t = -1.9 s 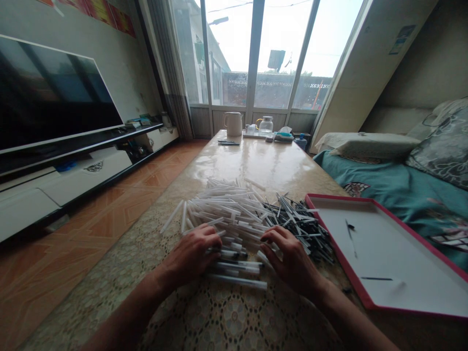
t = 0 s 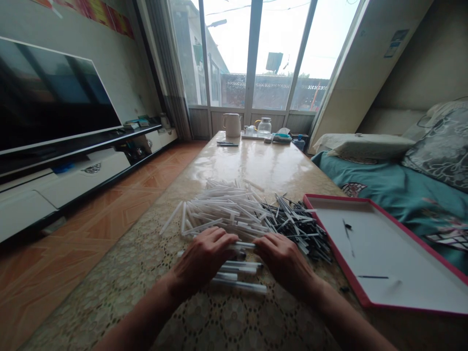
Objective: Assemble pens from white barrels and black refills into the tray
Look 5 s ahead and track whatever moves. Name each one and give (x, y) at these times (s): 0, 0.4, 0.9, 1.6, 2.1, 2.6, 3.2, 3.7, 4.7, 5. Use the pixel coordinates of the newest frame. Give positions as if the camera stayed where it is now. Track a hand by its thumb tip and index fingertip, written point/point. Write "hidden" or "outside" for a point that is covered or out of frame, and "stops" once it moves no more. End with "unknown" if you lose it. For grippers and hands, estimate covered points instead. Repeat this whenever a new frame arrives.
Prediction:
white pen: (243, 245) (245, 253) (246, 257) (253, 233) (242, 251) (237, 241) (234, 238) stops
left hand: (236, 251)/(239, 245) (244, 253)/(240, 258) (245, 252)/(227, 269) (217, 223)/(215, 205) (247, 259)/(247, 249) (233, 239)/(230, 239) (232, 236)/(226, 238) stops
right hand: (257, 250)/(254, 253) (254, 257)/(257, 265) (249, 261)/(260, 265) (263, 240)/(263, 249) (252, 258)/(253, 266) (263, 244)/(269, 262) (260, 245)/(260, 249) (262, 241)/(264, 259) (259, 246)/(260, 249) (260, 243)/(263, 248)

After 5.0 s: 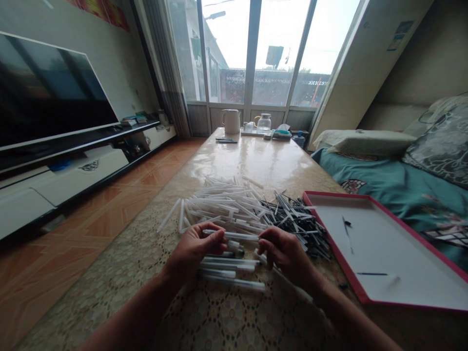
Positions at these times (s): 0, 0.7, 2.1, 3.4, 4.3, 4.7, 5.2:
white pen: (233, 235) (207, 214) hidden hidden hidden hidden hidden
white pen: hidden hidden (230, 239) (243, 258) (246, 247) (234, 233) (235, 235)
left hand: (228, 233)/(223, 234) (205, 215)/(200, 214) (218, 238)/(221, 240) (244, 252)/(223, 273) (244, 254)/(245, 236) (227, 234)/(224, 231) (227, 234)/(224, 233)
right hand: (258, 240)/(261, 246) (294, 211)/(294, 210) (259, 246)/(251, 240) (247, 264)/(258, 269) (251, 253)/(256, 262) (266, 233)/(270, 255) (260, 239)/(263, 247)

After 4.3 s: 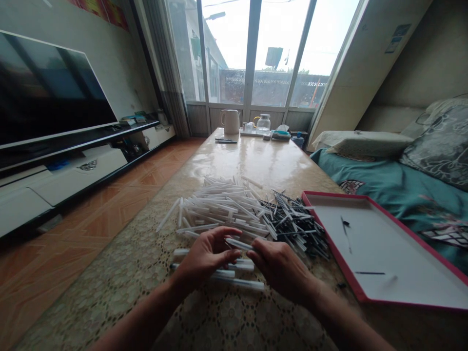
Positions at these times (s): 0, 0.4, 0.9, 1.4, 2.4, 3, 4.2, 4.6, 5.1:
white pen: (245, 247) (234, 233) (234, 234) (233, 234) (234, 234) (234, 234) hidden hidden hidden
white pen: (284, 277) (284, 277) (284, 277) (284, 277) (284, 277) (284, 277) (284, 277) (275, 268) (247, 252)
left hand: (243, 254)/(244, 236) (226, 234)/(224, 231) (227, 234)/(223, 233) (227, 233)/(222, 232) (227, 233)/(222, 232) (225, 232)/(222, 231) (200, 215)/(189, 198) (201, 214)/(194, 203) (244, 268)/(251, 245)
right hand: (250, 252)/(255, 262) (265, 233)/(269, 255) (260, 238)/(262, 247) (260, 238)/(262, 253) (259, 239)/(257, 247) (260, 236)/(260, 249) (286, 218)/(282, 215) (269, 265)/(272, 264) (258, 260)/(256, 263)

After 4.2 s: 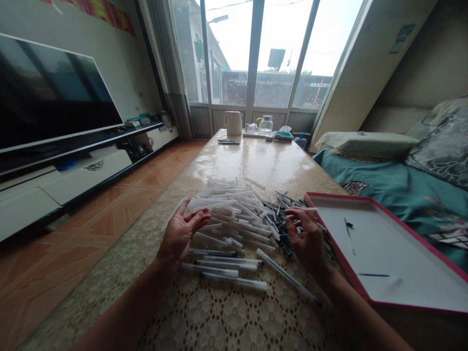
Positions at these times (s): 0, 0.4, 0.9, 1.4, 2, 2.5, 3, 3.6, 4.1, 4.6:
white pen: (287, 277) (278, 268) (251, 251) (248, 262) (244, 258) (258, 228) (243, 242) (236, 234) stops
left hand: (205, 214)/(194, 198) (205, 213)/(199, 203) (248, 266)/(254, 244) (245, 266)/(235, 271) (239, 248)/(219, 272) (217, 224)/(217, 210) (241, 240)/(238, 239) (231, 234)/(228, 233) stops
right hand: (289, 219)/(286, 216) (273, 264)/(275, 264) (261, 259)/(260, 262) (253, 268)/(267, 284) (251, 262)/(261, 266) (266, 235)/(268, 244) (260, 242)/(259, 258) (263, 240)/(265, 254) (262, 241)/(264, 249) (261, 242)/(260, 245)

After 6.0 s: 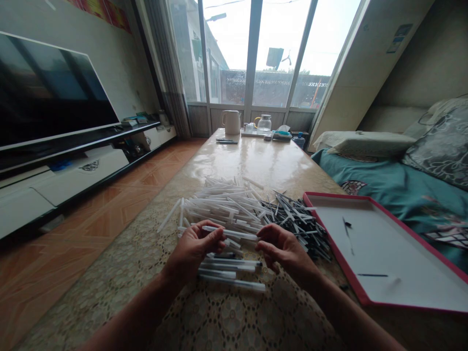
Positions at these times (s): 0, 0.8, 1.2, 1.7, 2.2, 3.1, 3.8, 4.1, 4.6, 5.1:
white pen: (231, 261) (231, 261) (231, 262) (243, 234) (245, 256) (253, 235) (236, 236) stops
left hand: (227, 231)/(221, 231) (206, 216)/(187, 200) (207, 216)/(197, 207) (224, 234)/(227, 224) (241, 258)/(242, 256) (214, 227)/(212, 216) (228, 234)/(225, 233) stops
right hand: (257, 243)/(260, 240) (285, 220)/(281, 217) (262, 269)/(255, 265) (270, 235)/(271, 236) (252, 264)/(257, 268) (263, 243)/(270, 254) (266, 234)/(266, 255) (263, 236)/(264, 253) (262, 237)/(262, 253) (259, 240)/(260, 241)

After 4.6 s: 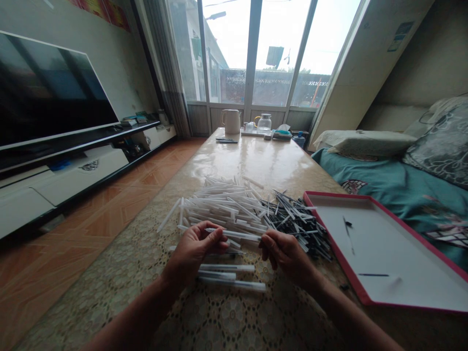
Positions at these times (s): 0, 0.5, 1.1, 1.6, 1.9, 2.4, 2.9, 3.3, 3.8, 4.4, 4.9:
white pen: (233, 234) (234, 234) (235, 235) (234, 234) (233, 232) (211, 215) hidden hidden hidden hidden hidden
white pen: (226, 267) (226, 267) (226, 267) (226, 267) (226, 267) (226, 267) (226, 267) (224, 266) (228, 229) (242, 241) (244, 256)
left hand: (227, 231)/(222, 232) (229, 233)/(223, 233) (227, 233)/(223, 233) (228, 231)/(223, 233) (226, 230)/(220, 231) (207, 217)/(201, 216) (201, 216)/(188, 202) (208, 217)/(205, 213) (233, 245)/(235, 242) (230, 237)/(230, 234) (237, 254)/(230, 265)
right hand: (262, 237)/(262, 253) (260, 240)/(260, 241) (260, 237)/(261, 249) (259, 240)/(259, 243) (261, 237)/(263, 242) (281, 219)/(283, 221) (278, 226)/(273, 224) (249, 265)/(247, 265) (258, 248)/(254, 233) (259, 248)/(258, 252) (250, 258)/(264, 274)

